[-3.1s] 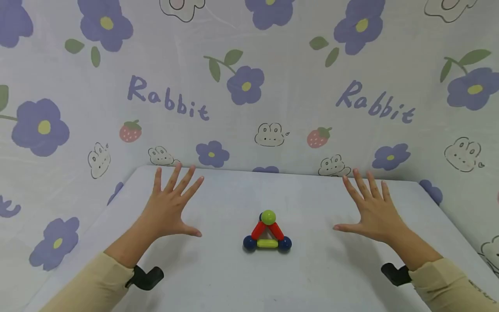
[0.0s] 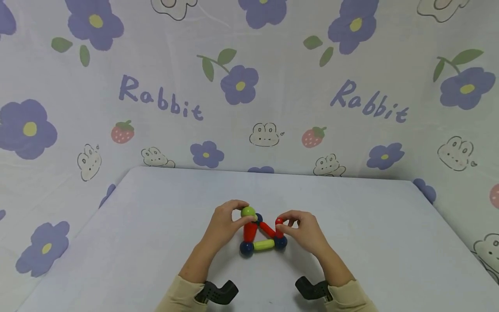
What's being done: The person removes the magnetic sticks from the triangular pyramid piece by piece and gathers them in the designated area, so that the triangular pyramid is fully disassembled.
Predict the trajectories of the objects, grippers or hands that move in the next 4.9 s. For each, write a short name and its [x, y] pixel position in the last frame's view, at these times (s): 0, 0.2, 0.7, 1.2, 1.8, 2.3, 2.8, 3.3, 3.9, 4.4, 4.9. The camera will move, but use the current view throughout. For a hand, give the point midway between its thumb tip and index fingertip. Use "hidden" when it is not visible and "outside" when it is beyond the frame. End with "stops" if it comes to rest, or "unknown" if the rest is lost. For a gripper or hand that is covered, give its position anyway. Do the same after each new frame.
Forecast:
green magnetic ball: [248, 213] [242, 211] [239, 216] [238, 220] [239, 225] stops
blue magnetic ball: [246, 248] [248, 247] [260, 245] [265, 244] stops
blue magnetic ball: [281, 242] [281, 238] [289, 231] [293, 230] stops
red magnetic stick: [279, 227] [285, 225] [300, 222] [308, 225] [311, 229] stops
red magnetic stick: hidden [253, 229] [261, 229] [265, 228] stops
red magnetic stick: [267, 230] [267, 227] [274, 223] [278, 223] stops
lime green magnetic stick: [264, 245] [264, 243] [275, 238] [279, 237] stops
left hand: [255, 207] [251, 205] [248, 209] [246, 214] [245, 218] stops
right hand: [279, 217] [287, 214] [303, 210] [312, 216] [312, 222] [314, 223] [311, 221] [282, 213] [256, 223] [253, 228] [250, 234]

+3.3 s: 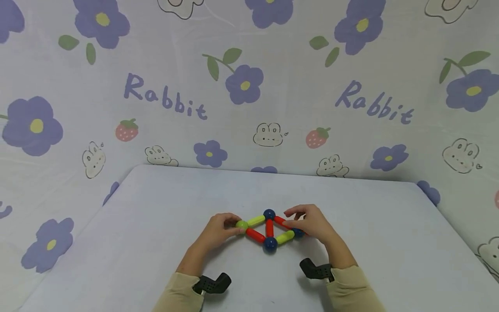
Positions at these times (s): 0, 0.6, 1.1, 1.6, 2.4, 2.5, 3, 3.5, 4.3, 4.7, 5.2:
red magnetic stick: [256, 236] [255, 236] [254, 235] [250, 241] [249, 251] stops
right hand: [285, 213] [259, 223] [256, 227] [253, 234] [252, 238] [252, 231] [256, 215] [255, 217] [253, 211] stops

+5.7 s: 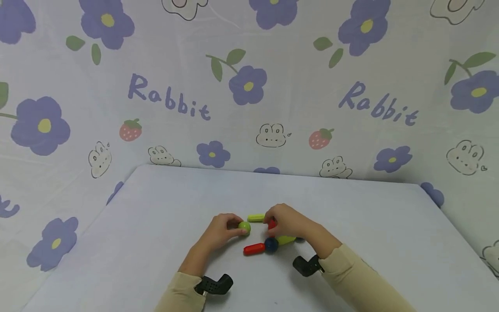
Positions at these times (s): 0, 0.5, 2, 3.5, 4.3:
green magnetic ball: [245, 227] [241, 227] [233, 188] stops
left hand: [251, 220] [246, 219] [239, 185] [266, 243] [261, 240]
right hand: [267, 223] [270, 236] [276, 239] stops

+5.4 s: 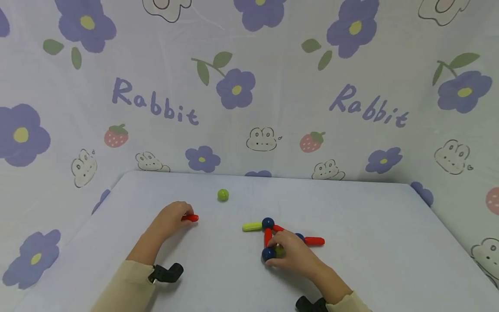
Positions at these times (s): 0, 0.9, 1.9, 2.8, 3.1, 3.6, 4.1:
blue magnetic ball: [268, 255] [268, 254] [269, 253] [269, 255] [273, 263] [275, 268] [274, 270]
blue magnetic ball: [268, 224] [268, 224] [268, 224] [266, 223] [265, 229] [264, 233] [261, 235]
red magnetic stick: [190, 218] [188, 206] hidden [187, 207] stops
red magnetic stick: [268, 237] [268, 237] [268, 237] [268, 239] [270, 246] [270, 250] [269, 252]
red magnetic stick: [279, 229] [279, 229] [279, 229] [283, 232] [283, 236] [283, 239] [280, 240]
lime green magnetic stick: [279, 250] [279, 250] [280, 249] [283, 248] [286, 254] [287, 257] [285, 259]
left hand: [202, 214] [198, 203] [213, 208] [245, 226] [259, 227] [258, 228] [254, 229]
right hand: [269, 246] [270, 247] [270, 246] [269, 218] [269, 223] [267, 227] [266, 230]

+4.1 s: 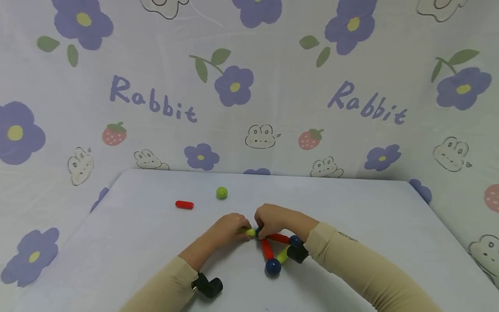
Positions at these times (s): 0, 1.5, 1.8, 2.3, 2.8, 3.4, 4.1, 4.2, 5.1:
blue magnetic ball: [273, 267] [278, 267] [278, 267] [278, 267] [278, 267] [278, 267] [275, 265] [274, 264] [256, 253]
blue magnetic ball: [260, 232] [264, 232] [264, 232] [264, 232] [267, 232] [267, 232] [266, 231] [267, 231] [274, 229]
red magnetic stick: [315, 239] [315, 239] [315, 239] [315, 239] [315, 239] [315, 239] [316, 242] [317, 243] [324, 255]
red magnetic stick: [278, 237] [282, 237] [282, 237] [282, 237] [282, 237] [282, 237] [280, 236] [280, 236] [288, 240]
lime green magnetic stick: [249, 232] [184, 214] stops
lime green magnetic stick: [283, 256] [287, 256] [287, 256] [287, 256] [287, 256] [289, 255] [283, 257] [283, 257] [290, 271]
left hand: [252, 227] [195, 210] [195, 210] [196, 209] [213, 219] [264, 250] [278, 256] [278, 256] [263, 247]
right hand: [264, 227] [267, 227] [268, 227] [267, 226] [278, 231] [287, 246] [282, 250] [281, 251] [286, 265]

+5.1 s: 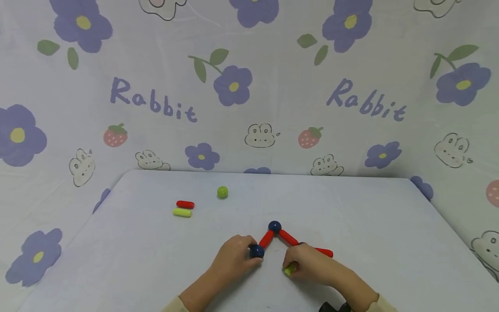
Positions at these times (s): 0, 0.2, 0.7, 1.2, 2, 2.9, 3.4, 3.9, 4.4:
blue magnetic ball: [257, 251] [256, 251] [255, 250] [252, 248] [245, 250] [248, 210] [250, 199] stops
blue magnetic ball: [299, 241] [299, 241] [299, 241] [300, 251] hidden [298, 259] stops
red magnetic stick: [324, 252] [319, 252] [319, 252] hidden hidden [325, 274] [325, 274] hidden hidden
left hand: [263, 245] [262, 244] [260, 242] [258, 240] [252, 243] [255, 206] [256, 194] stops
right hand: [287, 263] [286, 263] [269, 230] [262, 234] [261, 233] [273, 224] [275, 226] stops

